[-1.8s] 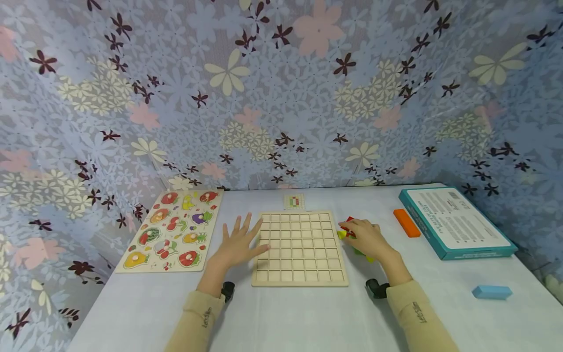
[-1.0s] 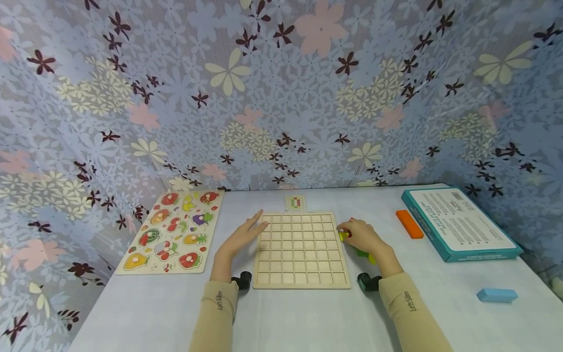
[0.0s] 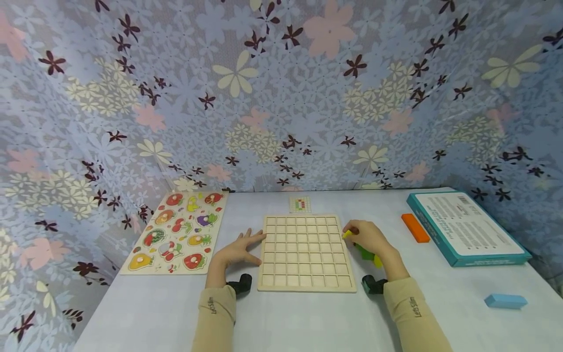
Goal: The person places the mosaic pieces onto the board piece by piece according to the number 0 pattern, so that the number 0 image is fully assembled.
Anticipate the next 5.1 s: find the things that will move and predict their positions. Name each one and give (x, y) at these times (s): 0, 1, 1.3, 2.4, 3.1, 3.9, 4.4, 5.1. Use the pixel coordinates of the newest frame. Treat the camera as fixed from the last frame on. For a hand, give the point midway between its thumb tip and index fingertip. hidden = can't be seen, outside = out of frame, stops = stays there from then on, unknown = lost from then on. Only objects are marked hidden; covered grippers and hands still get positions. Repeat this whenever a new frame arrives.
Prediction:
yellow quarter-circle tile: (347, 235) (328, 226) (323, 227) (305, 230) (300, 229) (292, 228) stops
right hand: (351, 235) (329, 227) (326, 228) (311, 224) (305, 222) (300, 224) (298, 227) (298, 229)

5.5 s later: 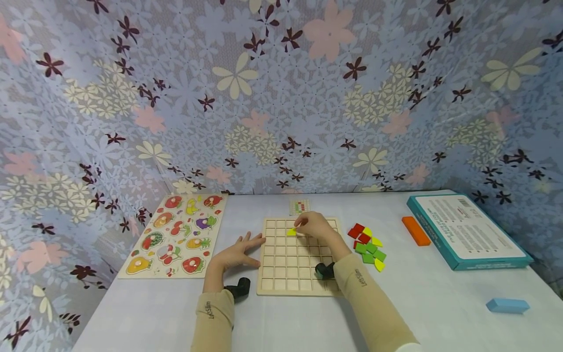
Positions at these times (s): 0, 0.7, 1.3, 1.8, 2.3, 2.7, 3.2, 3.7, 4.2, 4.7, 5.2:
yellow quarter-circle tile: (367, 231) (367, 231) (367, 231) (367, 231) (367, 231) (366, 231) (366, 230) (366, 230) (363, 222) (350, 224) (338, 225)
right hand: (302, 227) (321, 223) (345, 220) (362, 220) (371, 224) (372, 228) (371, 230) (370, 228) (367, 221) (356, 221) (344, 221)

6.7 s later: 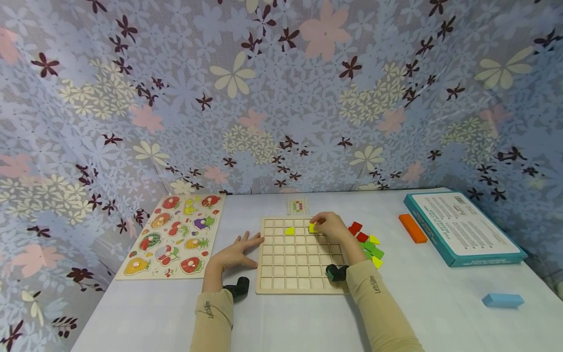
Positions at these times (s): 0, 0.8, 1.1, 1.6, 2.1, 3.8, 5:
right hand: (319, 224) (316, 226) (316, 227) (316, 227) (317, 225) (354, 236) (361, 242)

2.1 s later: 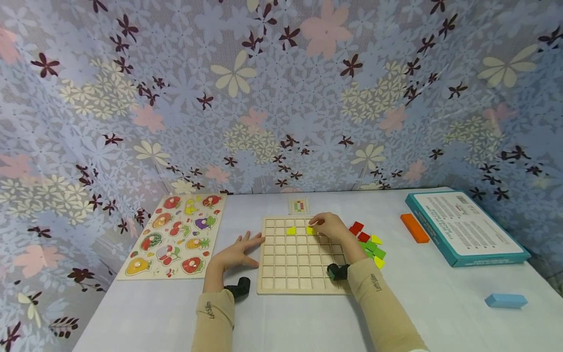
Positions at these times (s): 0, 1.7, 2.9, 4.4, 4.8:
red square tile: (354, 231) (354, 231) (352, 231) (344, 225) (338, 225)
right hand: (318, 225) (355, 236) (363, 242) (351, 223) (345, 223)

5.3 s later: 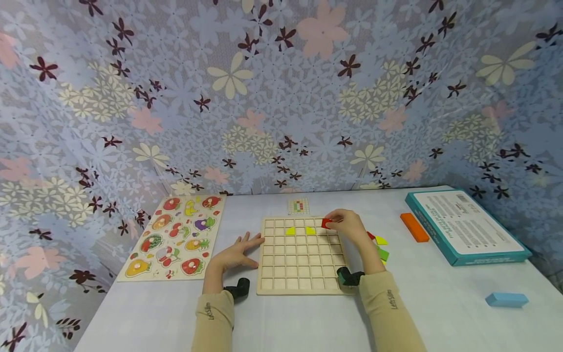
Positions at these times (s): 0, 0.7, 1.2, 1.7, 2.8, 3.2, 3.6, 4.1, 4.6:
red square tile: (326, 223) (312, 225) (301, 227) (301, 230) stops
right hand: (332, 221) (319, 221) (311, 223) (310, 225) (310, 227) (313, 226) (316, 223) (329, 223) (337, 225)

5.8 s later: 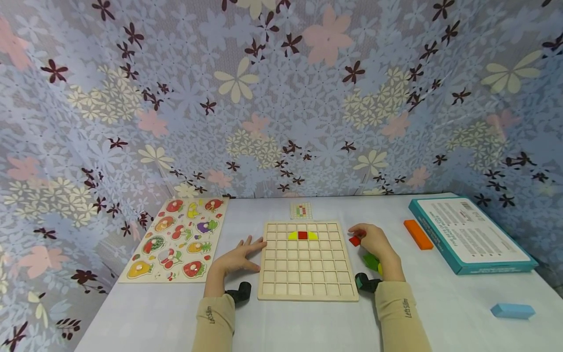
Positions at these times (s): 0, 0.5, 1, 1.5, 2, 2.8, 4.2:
red square tile: (355, 241) (356, 240) (357, 238) (353, 233) (339, 226) (324, 231) (315, 244)
right hand: (363, 237) (363, 238) (361, 240) (357, 233) (348, 224) (331, 227) (324, 241)

